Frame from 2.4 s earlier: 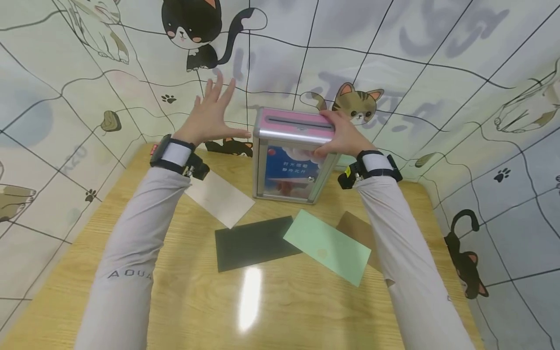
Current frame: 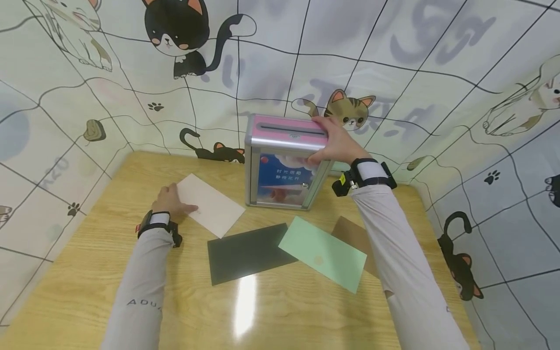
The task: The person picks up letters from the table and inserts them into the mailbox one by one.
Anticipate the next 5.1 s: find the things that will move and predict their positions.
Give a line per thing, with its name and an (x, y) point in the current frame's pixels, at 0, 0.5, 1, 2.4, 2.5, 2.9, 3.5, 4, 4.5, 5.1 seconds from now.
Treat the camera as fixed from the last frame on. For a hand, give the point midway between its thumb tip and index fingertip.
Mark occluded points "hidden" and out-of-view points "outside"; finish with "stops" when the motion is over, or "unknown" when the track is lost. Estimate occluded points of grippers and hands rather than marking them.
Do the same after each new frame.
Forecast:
pale pink envelope with gold lettering: (209, 205) (208, 209) (201, 220) (234, 253) (235, 257) (243, 251) (247, 187) (255, 163) (266, 142) (285, 92)
left hand: (188, 196) (178, 191) (174, 193) (196, 201) (198, 198) (204, 185) (205, 140) (230, 110) (258, 83) (272, 27)

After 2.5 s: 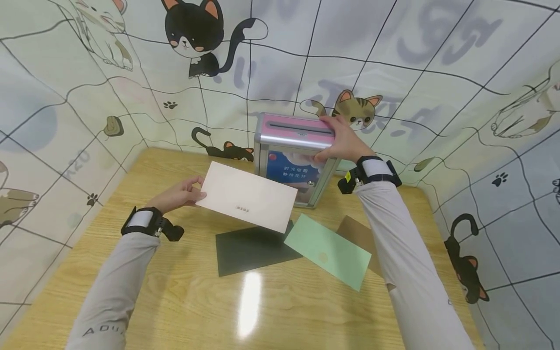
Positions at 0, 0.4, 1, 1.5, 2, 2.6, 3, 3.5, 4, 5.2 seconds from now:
pale pink envelope with gold lettering: (247, 196) (254, 186) (258, 159) (264, 151) (275, 135) (293, 89) (299, 72) (304, 76) (306, 88) hidden
left hand: (208, 193) (214, 180) (217, 136) (241, 107) (268, 82) (282, 29) (288, 5) (294, 18) (297, 39) (295, 121)

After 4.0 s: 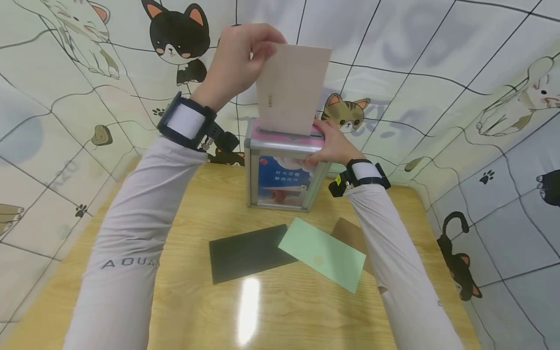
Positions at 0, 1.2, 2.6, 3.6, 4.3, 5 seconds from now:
left hand: (281, 45) (284, 124) (284, 137) stops
right hand: (310, 142) (312, 141) (336, 159) (319, 233) (319, 247) (319, 247)

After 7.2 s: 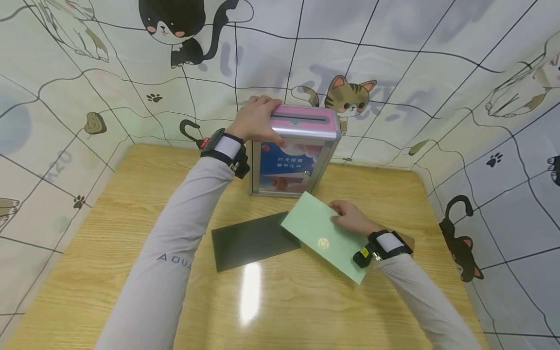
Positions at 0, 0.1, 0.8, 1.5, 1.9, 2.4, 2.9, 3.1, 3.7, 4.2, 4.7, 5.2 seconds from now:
mint green envelope with gold seal: (328, 236) (327, 234) (326, 221) (310, 199) (306, 194) (306, 188) (319, 140) (324, 124) (336, 69) (331, 63) (326, 67) (318, 80)
right hand: (332, 214) (332, 212) (329, 198) (329, 189) (324, 190) (326, 179) (339, 133) (342, 117) (358, 63) (352, 56) (346, 59) (335, 71)

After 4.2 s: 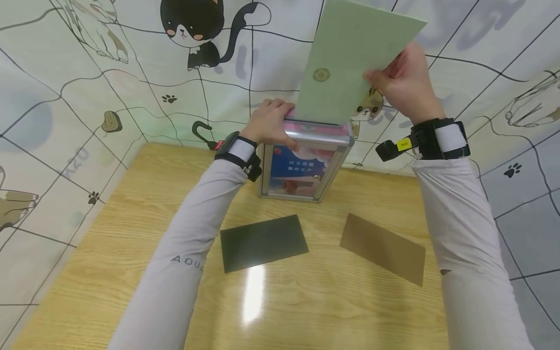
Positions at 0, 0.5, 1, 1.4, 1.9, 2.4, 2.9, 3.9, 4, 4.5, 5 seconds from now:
mint green envelope with gold seal: (349, 67) (343, 71) (334, 84) (327, 94) (318, 102) hidden hidden hidden hidden hidden hidden
right hand: (370, 60) (364, 63) (351, 76) (343, 89) (333, 103) (349, 106) (367, 130) (394, 211) (395, 215) (391, 232) (388, 236)

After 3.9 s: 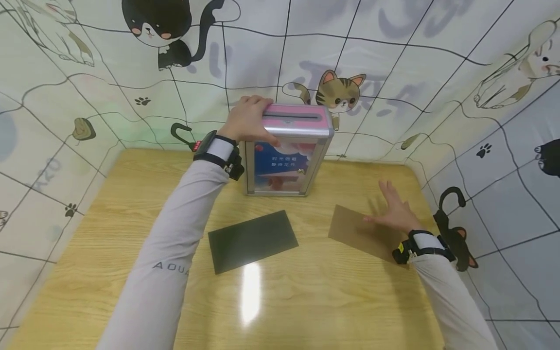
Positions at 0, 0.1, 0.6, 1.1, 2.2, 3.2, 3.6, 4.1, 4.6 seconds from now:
brown kraft envelope: (367, 234) (367, 234) (367, 234) (367, 234) (368, 235) (366, 234) (363, 231) (358, 228) (349, 224)
right hand: (377, 199) (377, 202) (375, 219) (372, 223) (370, 230) (375, 226) (377, 217) (372, 212) (360, 207)

